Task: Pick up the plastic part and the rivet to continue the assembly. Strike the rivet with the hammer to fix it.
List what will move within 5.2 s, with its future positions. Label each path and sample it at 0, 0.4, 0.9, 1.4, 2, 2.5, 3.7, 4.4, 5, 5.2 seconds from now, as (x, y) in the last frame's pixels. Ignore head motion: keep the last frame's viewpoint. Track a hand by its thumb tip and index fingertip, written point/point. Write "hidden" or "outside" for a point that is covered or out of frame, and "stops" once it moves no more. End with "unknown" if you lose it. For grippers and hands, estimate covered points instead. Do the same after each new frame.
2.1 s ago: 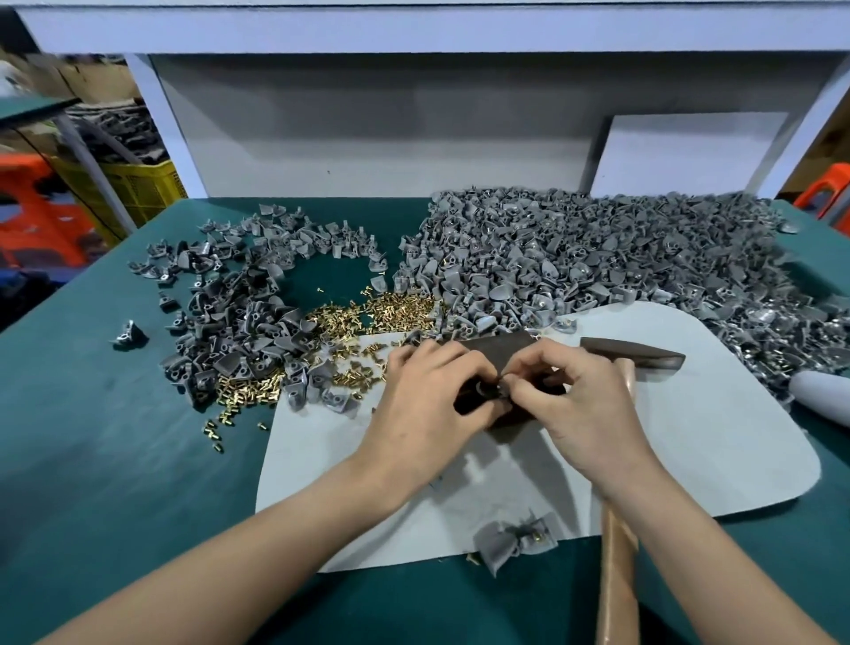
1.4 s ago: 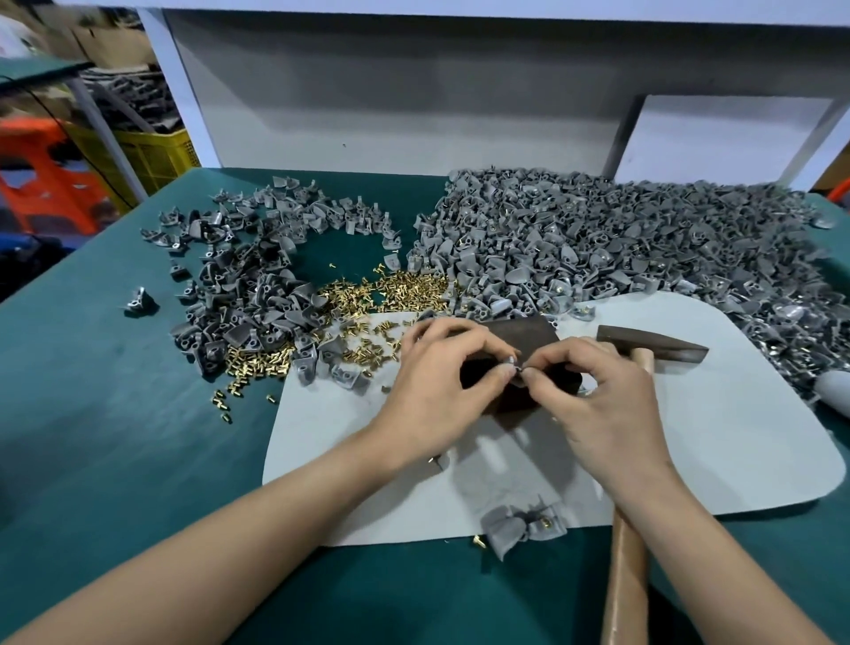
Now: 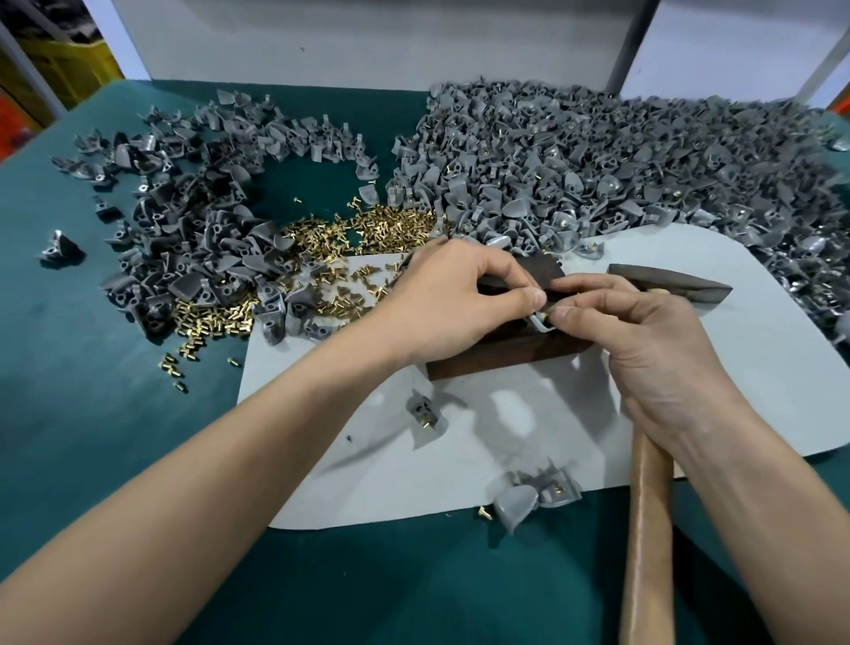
gray plastic part: (539, 321) (531, 324) (531, 323) (531, 323) (531, 323) (531, 322) (530, 324) (531, 324) (528, 322) (497, 306)
brass rivet: (546, 317) (539, 319) (538, 321) (538, 319) (538, 318) (537, 319) (538, 321) (536, 320) (538, 318) (506, 299)
left hand: (550, 295)/(547, 307) (556, 290)/(549, 305) (552, 288)/(548, 304) (556, 288)/(546, 305) (554, 291)/(549, 306) (552, 291)/(544, 308) (552, 292)/(545, 306) (552, 290)/(540, 308) (544, 296)/(535, 311) (503, 288)/(506, 291)
right hand: (544, 315)/(546, 312) (535, 317)/(539, 317) (534, 315)/(539, 319) (533, 315)/(536, 317) (533, 313)/(541, 312) (533, 318)/(534, 317) (534, 316)/(538, 316) (527, 320)/(531, 318) (602, 275)/(599, 281) (624, 327)/(677, 344)

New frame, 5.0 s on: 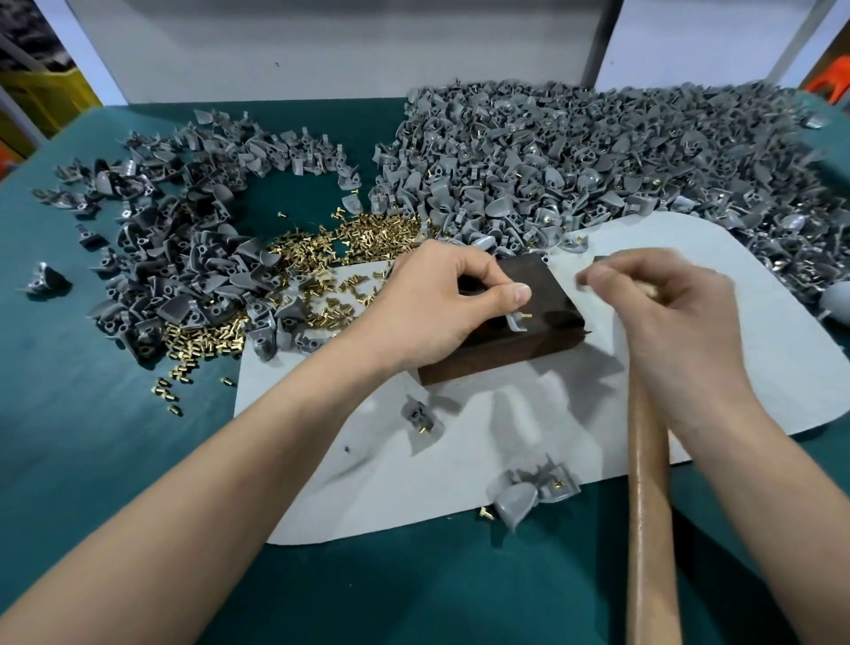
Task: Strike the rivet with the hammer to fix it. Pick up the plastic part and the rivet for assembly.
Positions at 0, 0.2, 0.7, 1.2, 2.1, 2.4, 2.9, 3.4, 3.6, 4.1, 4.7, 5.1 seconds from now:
wooden-handled hammer: (648, 446) (648, 446) (794, 446) (756, 455) (736, 334) (687, 412) (689, 420) (753, 420) (761, 404) (750, 368) (775, 302) (727, 404)
gray plastic part: (517, 321) (485, 306) (485, 313) (486, 315) (485, 314) (494, 294) (595, 314) (491, 302) (499, 304) (497, 303) (499, 304) (498, 283)
brass rivet: (526, 315) (493, 299) (484, 306) (485, 311) (483, 311) (495, 288) (592, 295) (491, 299) (499, 300) (497, 300) (497, 301) (494, 277)
left hand: (530, 293)/(522, 309) (489, 288)/(492, 290) (470, 318)/(477, 311) (468, 319)/(468, 322) (471, 321)/(469, 326) (478, 300)/(471, 306) (569, 310)/(586, 329) (484, 302)/(487, 301) (480, 309)/(483, 302) (480, 308)/(482, 305) (480, 307)/(482, 312) (481, 287)/(482, 300)
right hand: (586, 268)/(583, 275) (612, 318)/(666, 330) (662, 295)/(646, 293) (582, 277)/(571, 285) (607, 223)/(586, 143) (605, 284)/(595, 290) (625, 294)/(613, 293) (626, 284)/(604, 264) (609, 276)/(583, 265) (596, 254)/(560, 241) (623, 227)/(572, 143) (663, 295)/(648, 295)

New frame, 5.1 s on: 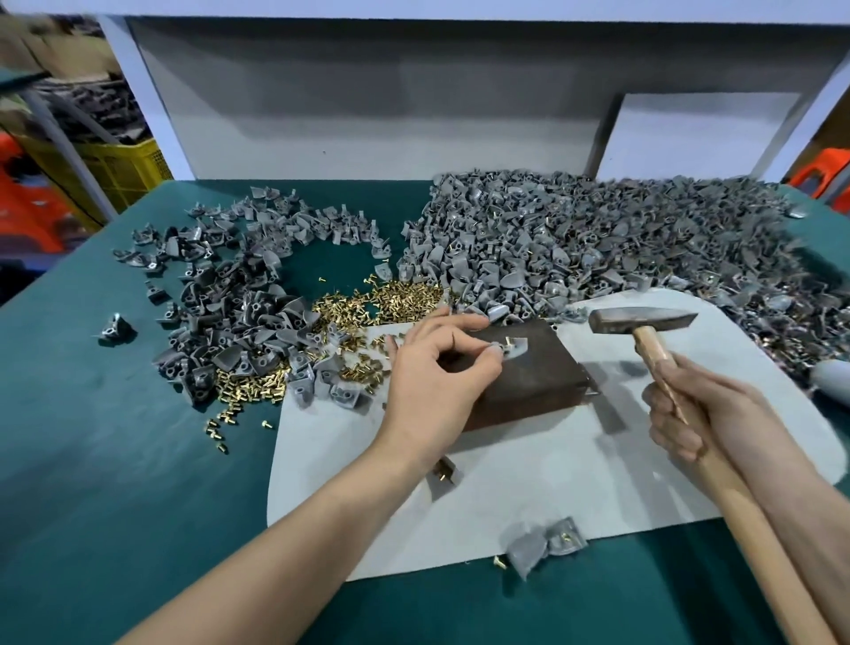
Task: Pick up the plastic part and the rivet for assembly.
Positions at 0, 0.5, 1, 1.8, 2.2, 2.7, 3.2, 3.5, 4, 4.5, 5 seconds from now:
wooden-handled hammer: (715, 465) (724, 466) (722, 464) (722, 462) (722, 464) (654, 482) (669, 426) (666, 400) (657, 458) (688, 462) (658, 445)
gray plastic part: (513, 348) (552, 333) (553, 359) (515, 342) (515, 362) (501, 357) (502, 369) (502, 369) (499, 374) hidden hidden
brass rivet: (509, 343) (549, 321) (554, 348) hidden hidden hidden (502, 367) (500, 366) hidden hidden hidden
left hand: (497, 351)/(499, 363) (535, 332)/(533, 345) (540, 352)/(533, 349) (526, 346)/(511, 338) (519, 372)/(515, 360) (493, 372)/(510, 361) (490, 371)/(488, 361) (487, 372)/(485, 370) (482, 374)/(484, 376) (468, 301)/(466, 296) (355, 276)/(365, 253)
right hand: (657, 365)/(644, 364) (669, 365)/(647, 354) (667, 368)/(646, 358) (665, 366)/(648, 359) (666, 365)/(652, 360) (589, 397)/(569, 357) (582, 354)/(553, 318) (579, 352)/(548, 299) (554, 382)/(537, 372) (658, 391)/(665, 341) (637, 392)/(649, 354)

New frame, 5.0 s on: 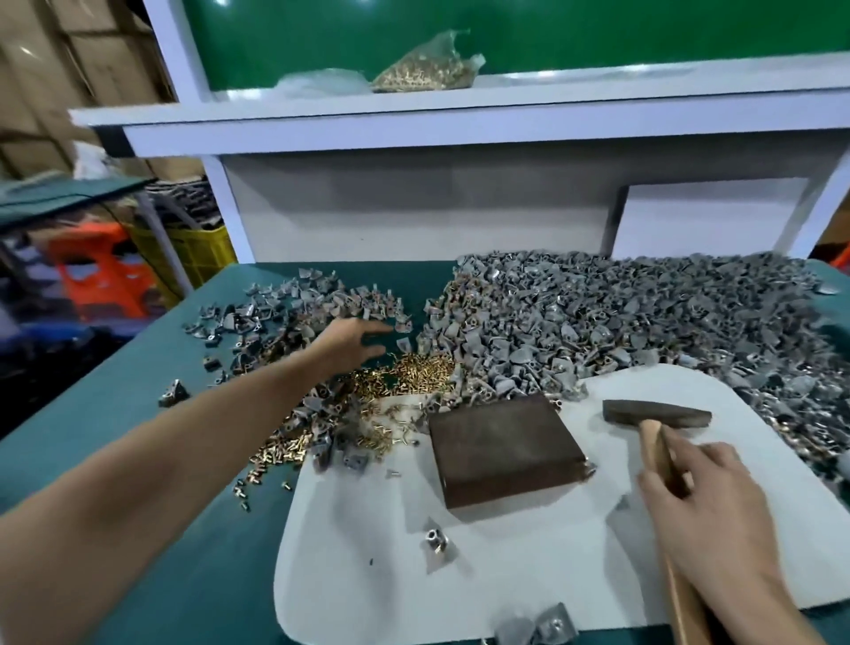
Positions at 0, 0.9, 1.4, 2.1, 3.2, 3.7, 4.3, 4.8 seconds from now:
wooden-handled hammer: (671, 532) (607, 511) stops
gray plastic part: (404, 344) (493, 428) (468, 443) (468, 443) (496, 454) (494, 462) (486, 470) (487, 475)
brass rivet: hidden hidden hidden (518, 392) (501, 451) (501, 454) (489, 468) (487, 471)
left hand: (378, 348)/(389, 327) (503, 435)/(504, 429) (379, 377)/(392, 376) (513, 399)/(517, 359) (492, 449)/(491, 437) (495, 455)/(498, 445) (485, 447)/(485, 456) (485, 451)/(476, 463)
right hand: (642, 472)/(656, 433) (645, 469)/(654, 427) (646, 469)/(657, 427) (497, 404)/(494, 375) (500, 449)/(500, 453) (501, 456)/(497, 455) (487, 460)/(486, 460) (486, 468)/(487, 464)

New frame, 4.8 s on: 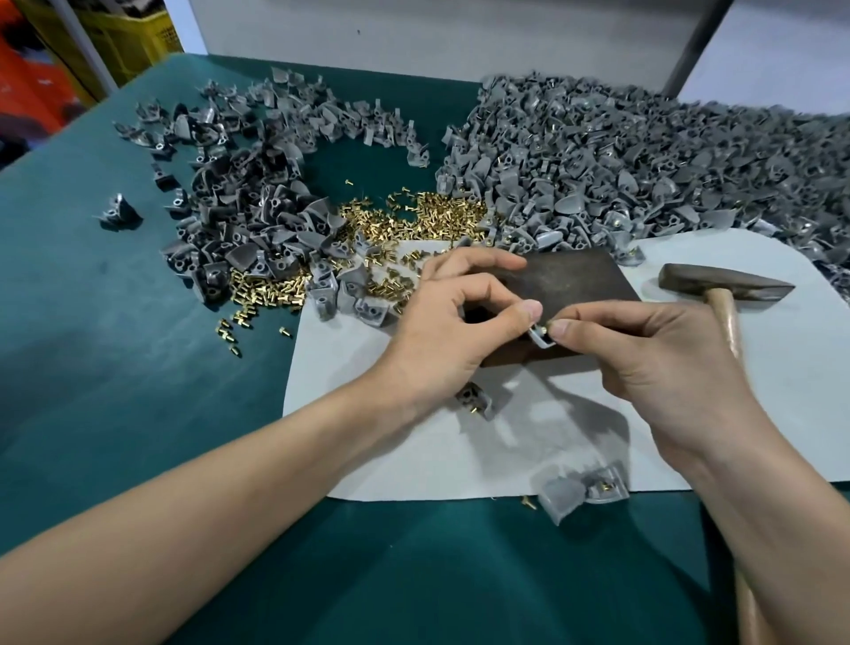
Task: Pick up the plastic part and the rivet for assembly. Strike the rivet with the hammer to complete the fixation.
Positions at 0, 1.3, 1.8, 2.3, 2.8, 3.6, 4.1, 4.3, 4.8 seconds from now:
brass rivet: (546, 330) (548, 339) (549, 340) (545, 340) (541, 339) (540, 341) (539, 342) (541, 340) (543, 311)
left hand: (540, 307)/(534, 320) (539, 317)/(531, 331) (539, 318)/(531, 333) (537, 319)/(528, 332) (535, 320)/(528, 332) (535, 321)/(525, 333) (534, 323)/(526, 336) (534, 321)/(524, 336) (525, 296)/(526, 306)
right hand: (543, 327)/(550, 321) (556, 335)/(545, 322) (543, 334)/(544, 331) (539, 335)/(540, 333) (547, 338)/(538, 327) (536, 335)/(538, 323) (538, 339)/(540, 330) (549, 338)/(541, 322) (664, 333)/(729, 318)

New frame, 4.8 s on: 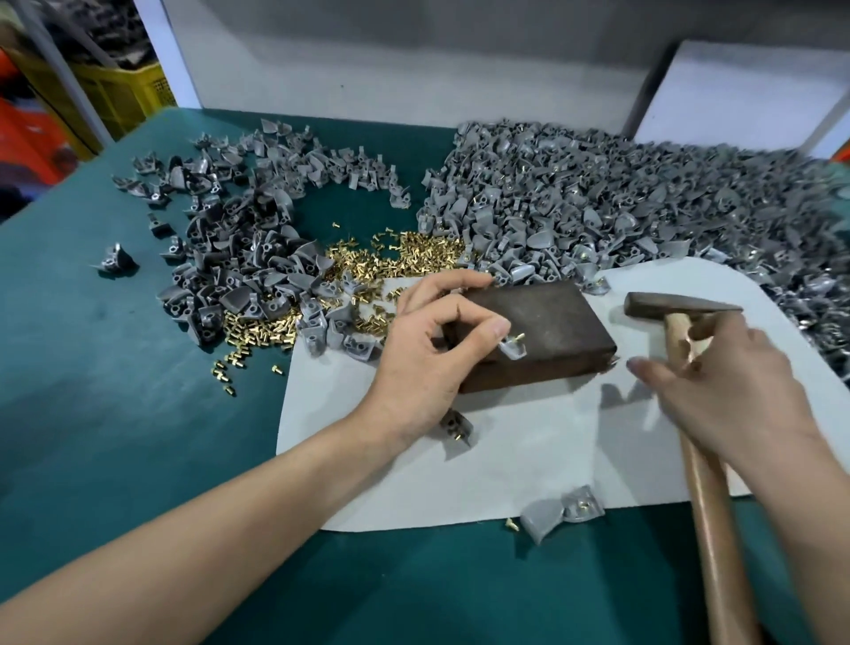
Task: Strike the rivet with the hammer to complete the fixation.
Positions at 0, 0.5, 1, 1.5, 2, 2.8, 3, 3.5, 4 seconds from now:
wooden-handled hammer: (704, 465) (814, 459) (771, 407) (693, 456) (734, 397) (719, 446) (716, 447) (703, 449) (706, 452)
gray plastic part: (513, 347) (520, 317) (522, 322) (518, 324) (519, 320) (609, 276) (644, 289) (732, 312) (740, 329)
brass rivet: (519, 338) (520, 311) (522, 318) (520, 316) (518, 315) (607, 262) (644, 271) (731, 302) (739, 313)
left hand: (503, 324)/(504, 334) (500, 320)/(508, 313) (506, 321)/(509, 322) (506, 322)/(509, 321) (504, 319)/(506, 321) (581, 281)/(591, 284) (624, 292)/(635, 288) (703, 305)/(754, 324) (703, 319)/(729, 327)
right hand: (634, 353)/(692, 337) (699, 313)/(696, 254) (615, 281)/(586, 188) (562, 325)/(538, 252) (603, 281)/(591, 191) (677, 336)/(657, 310) (679, 340)/(653, 315) (676, 332)/(639, 309) (669, 343)/(643, 322)

